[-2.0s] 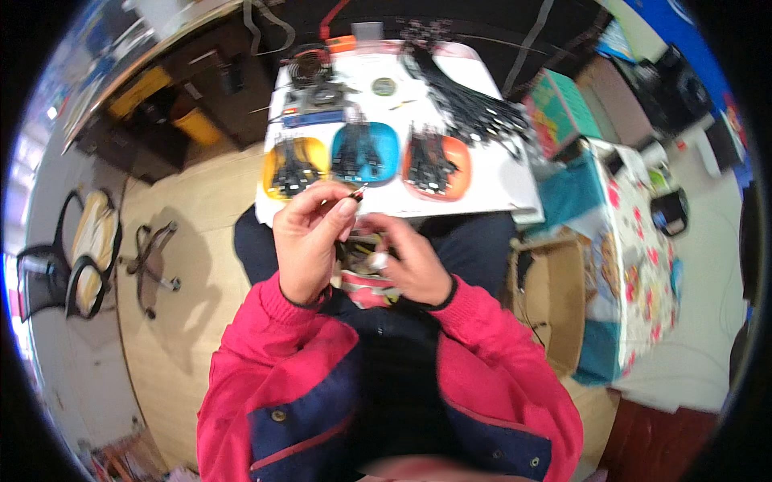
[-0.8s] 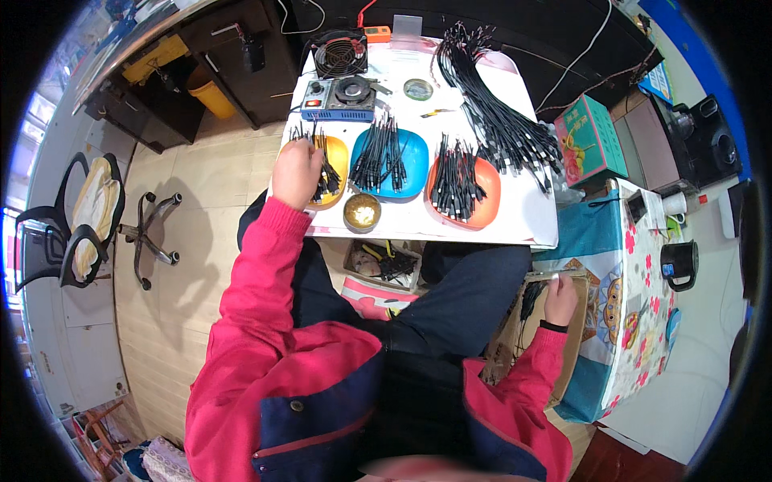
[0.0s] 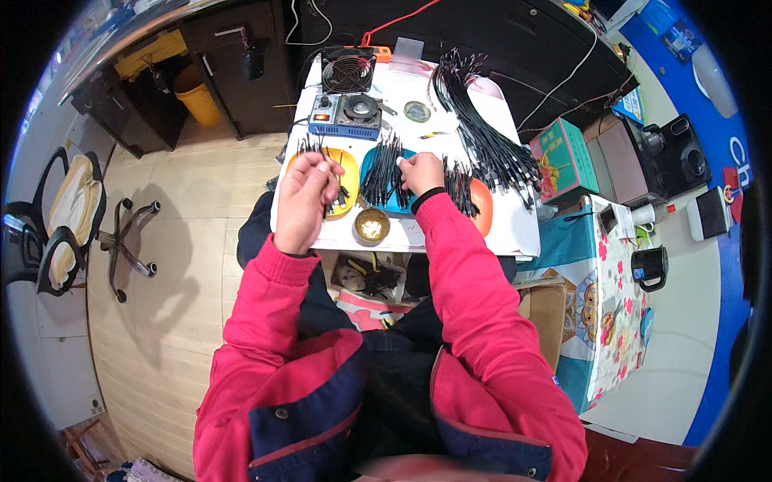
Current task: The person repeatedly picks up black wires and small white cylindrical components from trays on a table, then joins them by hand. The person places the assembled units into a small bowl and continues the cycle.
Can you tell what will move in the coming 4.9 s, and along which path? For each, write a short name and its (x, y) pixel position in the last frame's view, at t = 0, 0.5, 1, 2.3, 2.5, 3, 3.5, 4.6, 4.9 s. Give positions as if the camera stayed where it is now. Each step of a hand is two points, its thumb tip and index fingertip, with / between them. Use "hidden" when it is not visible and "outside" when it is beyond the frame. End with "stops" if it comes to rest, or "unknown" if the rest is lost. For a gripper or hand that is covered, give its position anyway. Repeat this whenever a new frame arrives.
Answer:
short black cable: (328, 176) (351, 224) (398, 263) (417, 275) (418, 274) (404, 274) (417, 275) (435, 291) (439, 293)
short black cable: (401, 169) (434, 158) (429, 251) (459, 276) (462, 283) (439, 259) hidden hidden hidden
left hand: (323, 162)/(330, 160) (356, 213)/(366, 213) (404, 264)/(403, 258) (416, 274)/(422, 268) (419, 275)/(426, 269) (403, 256)/(408, 250) (415, 266)/(421, 253) (433, 285)/(438, 282) (435, 291)/(445, 290)
right hand: (405, 162)/(405, 172) (432, 142)/(430, 140) (426, 255)/(429, 239) (441, 265)/(439, 258) (439, 268)/(441, 265) (444, 271)/(439, 260) (422, 279)/(420, 274) (457, 277)/(448, 265) (460, 281)/(452, 270)

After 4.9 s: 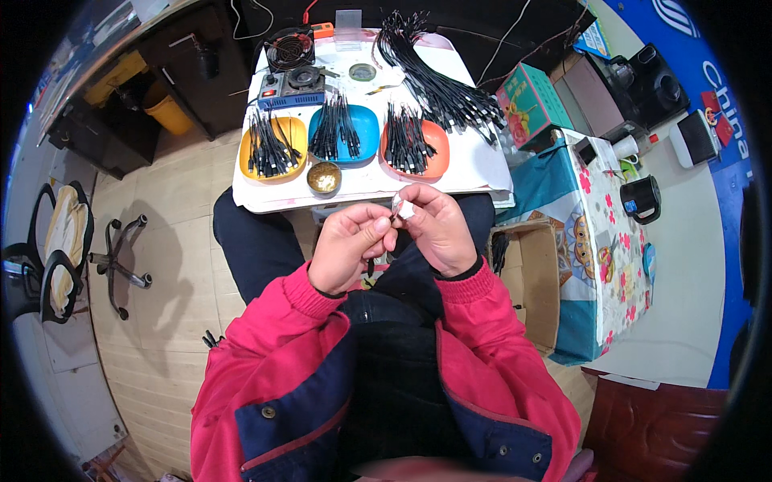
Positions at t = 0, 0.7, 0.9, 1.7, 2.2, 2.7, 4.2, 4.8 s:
short black cable: (388, 224) (370, 202) (365, 203) (380, 198) (391, 209) (389, 211) (389, 195) (364, 200)
short black cable: hidden (420, 144) (423, 144) (400, 195) hidden hidden hidden hidden
left hand: (385, 223)/(396, 221) (370, 201)/(379, 201) (368, 199)/(376, 198) (378, 193)/(387, 187) (386, 205)/(399, 202) (386, 204)/(400, 207) (390, 171)/(402, 177) (365, 188)/(375, 192)
right hand: (408, 208)/(399, 200) (422, 140)/(426, 143) (426, 137)/(429, 140) (405, 201)/(407, 194) (412, 198)/(410, 188) (412, 205)/(410, 195) (434, 201)/(439, 199) (396, 205)/(392, 195)

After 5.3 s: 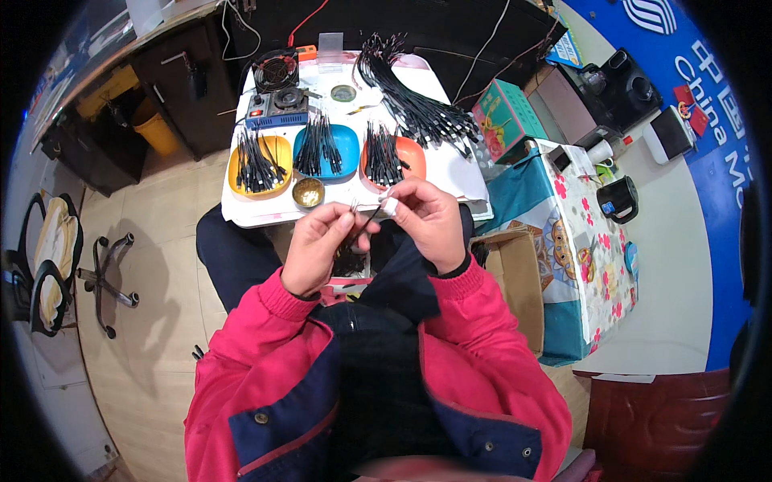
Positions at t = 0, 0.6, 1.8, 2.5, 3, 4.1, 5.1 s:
short black cable: (350, 224) (367, 222) (376, 241) (370, 238) (372, 246) (375, 251) (378, 261)
left hand: (352, 219)/(364, 222) (364, 218)/(373, 213) (374, 241)/(386, 247) (368, 236)/(380, 243) (371, 244)/(381, 252) (376, 250)/(383, 258) (376, 259)/(382, 272)
right hand: (389, 205)/(387, 196) (384, 215)/(384, 206) (391, 230)/(382, 224) (379, 227)/(370, 214) (377, 234)/(373, 218) (381, 236)/(389, 244) (397, 262)/(395, 248)

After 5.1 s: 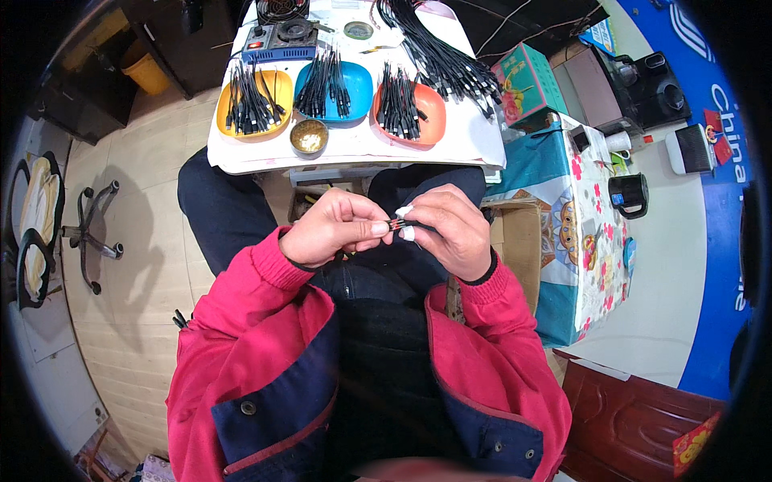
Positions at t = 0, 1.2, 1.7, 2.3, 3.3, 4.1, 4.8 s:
left hand: (386, 224)/(391, 239) (386, 225)/(390, 216) (387, 229)/(391, 223) (385, 231)/(392, 233) (386, 239)/(395, 231) (383, 227)/(392, 224) (385, 233)/(397, 229)
right hand: (409, 229)/(410, 214) (402, 219)/(401, 221) (409, 226)/(411, 213) (409, 233)/(406, 222) (408, 231)/(398, 234) (409, 239)/(408, 220) (406, 238)/(407, 229)

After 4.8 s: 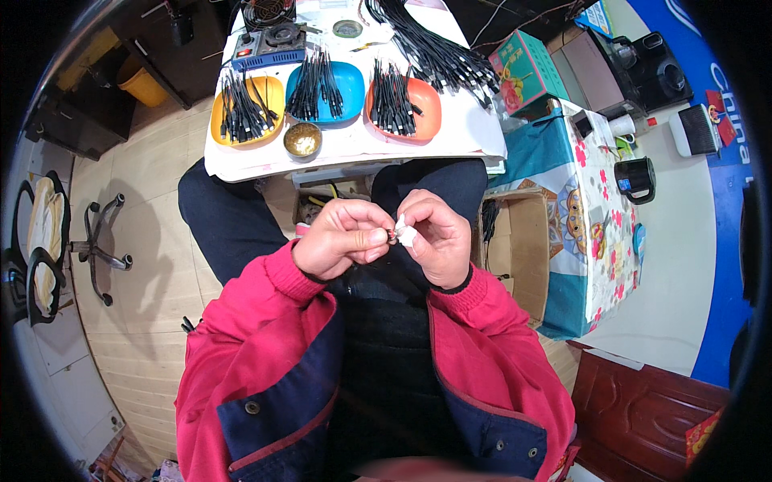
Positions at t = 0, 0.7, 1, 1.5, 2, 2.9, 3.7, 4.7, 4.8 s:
short black cable: (388, 236) (381, 218) (355, 178) (316, 83) (301, 142) (298, 137) (267, 44) stops
left hand: (380, 234)/(392, 228) (376, 221)/(383, 213) (352, 187)/(355, 171) (312, 90)/(318, 80) (295, 155)/(300, 146) (292, 149)/(292, 148) (266, 50)/(267, 45) stops
right hand: (402, 238)/(402, 228) (396, 219)/(397, 209) (400, 184)/(398, 178) (384, 195)/(379, 196) (374, 203)/(375, 202) (375, 204)/(378, 204) (371, 211)/(376, 212) (366, 217)/(372, 217) (367, 218)/(371, 217)

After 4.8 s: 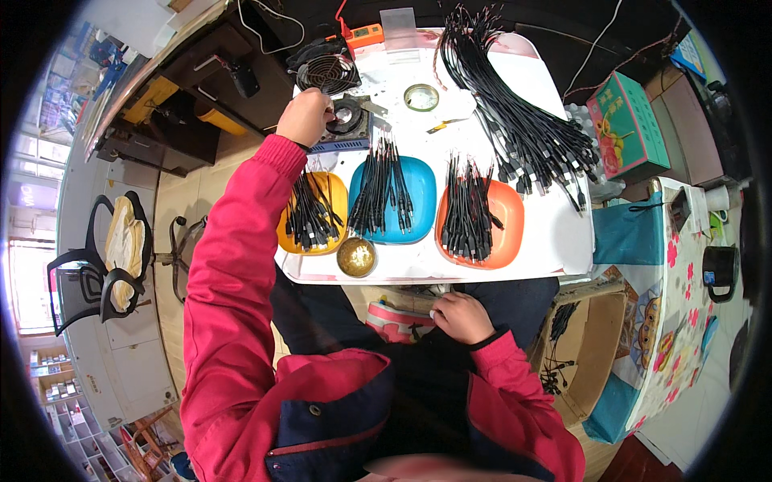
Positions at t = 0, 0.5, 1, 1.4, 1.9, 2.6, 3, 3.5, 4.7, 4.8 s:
short black cable: (332, 116) (309, 159) (380, 347) (656, 424) hidden hidden hidden hidden hidden hidden
short black cable: hidden hidden hidden hidden hidden (298, 183) (259, 182) (375, 319) (408, 369) (407, 371)
short black cable: hidden hidden hidden hidden hidden (417, 180) (419, 161) (400, 318) (425, 362) (423, 362)
left hand: (329, 116)/(327, 111) (309, 163)/(304, 157) (377, 371)/(372, 365) (429, 337)/(441, 309) (400, 294)/(407, 281) (304, 188)/(296, 193) (269, 195)/(266, 183) (373, 308)/(380, 300) (405, 368)/(410, 364) (404, 373)/(409, 369)
right hand: (436, 314)/(440, 311) (434, 317)/(436, 313) (370, 365)/(359, 336) (627, 431)/(622, 413) (571, 321)/(571, 322) (416, 181)/(425, 181) (419, 165)/(426, 166) (401, 339)/(404, 331) (435, 362)/(429, 348) (436, 358)/(423, 349)

